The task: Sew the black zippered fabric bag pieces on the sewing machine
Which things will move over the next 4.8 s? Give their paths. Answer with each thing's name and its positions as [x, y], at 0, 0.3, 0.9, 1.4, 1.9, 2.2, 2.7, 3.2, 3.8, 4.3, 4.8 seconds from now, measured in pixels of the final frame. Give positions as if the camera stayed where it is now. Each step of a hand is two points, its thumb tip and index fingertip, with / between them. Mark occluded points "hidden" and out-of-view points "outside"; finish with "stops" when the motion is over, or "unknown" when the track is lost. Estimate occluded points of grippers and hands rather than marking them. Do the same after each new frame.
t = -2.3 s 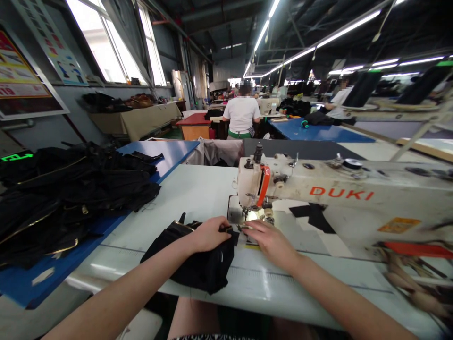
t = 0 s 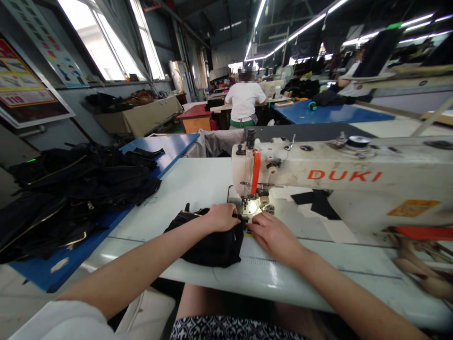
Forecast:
black zippered fabric bag piece: [208, 238] [209, 237] [214, 225] [213, 226] [214, 226] [214, 224] [213, 225] [213, 224] [213, 224] [213, 224] [215, 221]
left hand: [240, 221]/[237, 216] [239, 218]/[237, 213] [241, 207]/[240, 204] [241, 207]/[240, 204] [241, 207]/[240, 204] [241, 206]/[242, 200] [241, 206]/[240, 200] [241, 205]/[238, 201] [241, 205]/[238, 202] [240, 205]/[238, 200] [241, 200]/[241, 195]
right hand: [253, 232]/[246, 229] [252, 227]/[246, 225] [252, 214]/[248, 213] [251, 213]/[248, 213] [251, 212]/[246, 211] [252, 212]/[247, 210] [253, 217]/[246, 214] [253, 215]/[247, 213] [253, 217]/[248, 217] stops

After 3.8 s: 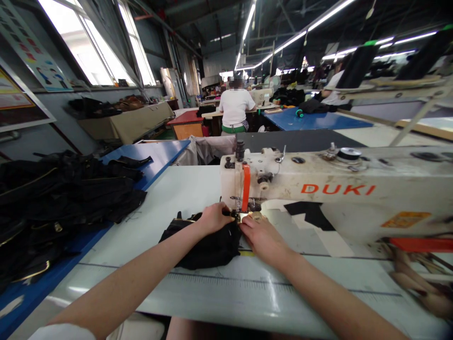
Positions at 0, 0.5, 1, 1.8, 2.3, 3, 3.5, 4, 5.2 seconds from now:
black zippered fabric bag piece: [202, 242] [202, 242] [205, 238] [196, 242] [166, 297] outside outside outside outside
left hand: [233, 218]/[229, 214] [232, 218]/[230, 212] [233, 212]/[233, 207] [228, 217]/[227, 213] [194, 261]/[193, 243] outside outside outside outside
right hand: [245, 232]/[241, 232] [246, 231]/[241, 231] [247, 230]/[244, 230] [248, 231]/[243, 229] [216, 264]/[210, 253] outside/[171, 338] outside outside [237, 339]/outside

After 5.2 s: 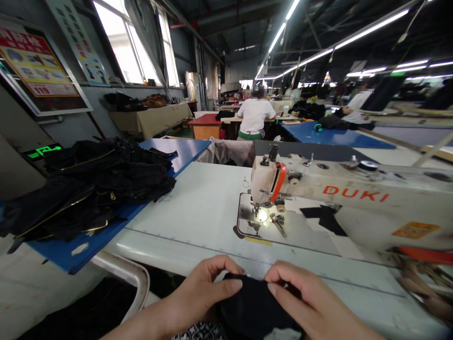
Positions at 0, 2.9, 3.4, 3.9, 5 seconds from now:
black zippered fabric bag piece: [253, 309] [231, 215] [229, 212] stops
right hand: [269, 286]/[273, 301] [264, 229]/[257, 227] [265, 231]/[258, 228] stops

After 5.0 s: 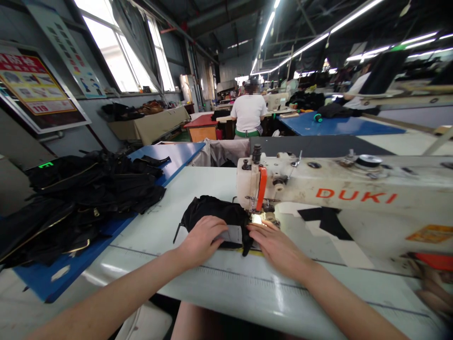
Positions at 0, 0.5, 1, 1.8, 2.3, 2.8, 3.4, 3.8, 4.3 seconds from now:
left hand: [221, 240]/[229, 231] [223, 237]/[228, 230] [226, 227]/[232, 229] [246, 231]/[250, 234] [243, 228]/[246, 233] [250, 233]/[252, 233] [249, 232]/[252, 229] [245, 234]/[253, 229] [245, 236]/[253, 229]

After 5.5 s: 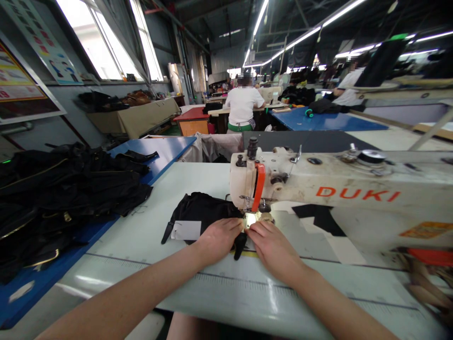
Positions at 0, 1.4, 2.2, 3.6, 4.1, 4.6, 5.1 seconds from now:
black zippered fabric bag piece: [207, 221] [206, 220] [207, 219] [207, 219] [209, 210] [209, 210] [193, 237]
left hand: [237, 235]/[246, 228] [233, 222]/[241, 221] [239, 232]/[248, 228] [243, 244]/[248, 235] [241, 231]/[249, 223] [240, 229]/[247, 221] [226, 279]/[236, 263]
right hand: [253, 240]/[245, 235] [257, 238]/[246, 236] [260, 244]/[248, 239] [257, 240]/[247, 237] [256, 231]/[247, 226] [256, 231]/[247, 224] [253, 243]/[241, 239]

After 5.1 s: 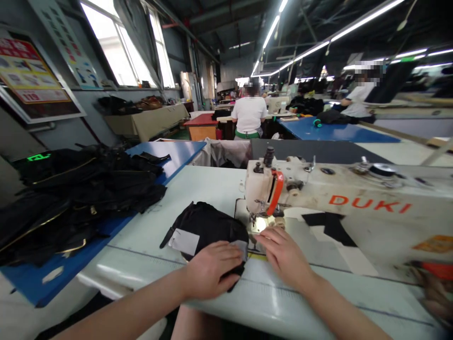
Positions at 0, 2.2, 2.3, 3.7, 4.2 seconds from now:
black zippered fabric bag piece: [208, 238] outside outside outside [100, 294]
left hand: [239, 279]/[249, 265] outside outside/[274, 337] [220, 321]/[225, 324] [179, 235]/[174, 242]
right hand: [265, 248]/[252, 243] outside outside outside [172, 264]/[162, 262]

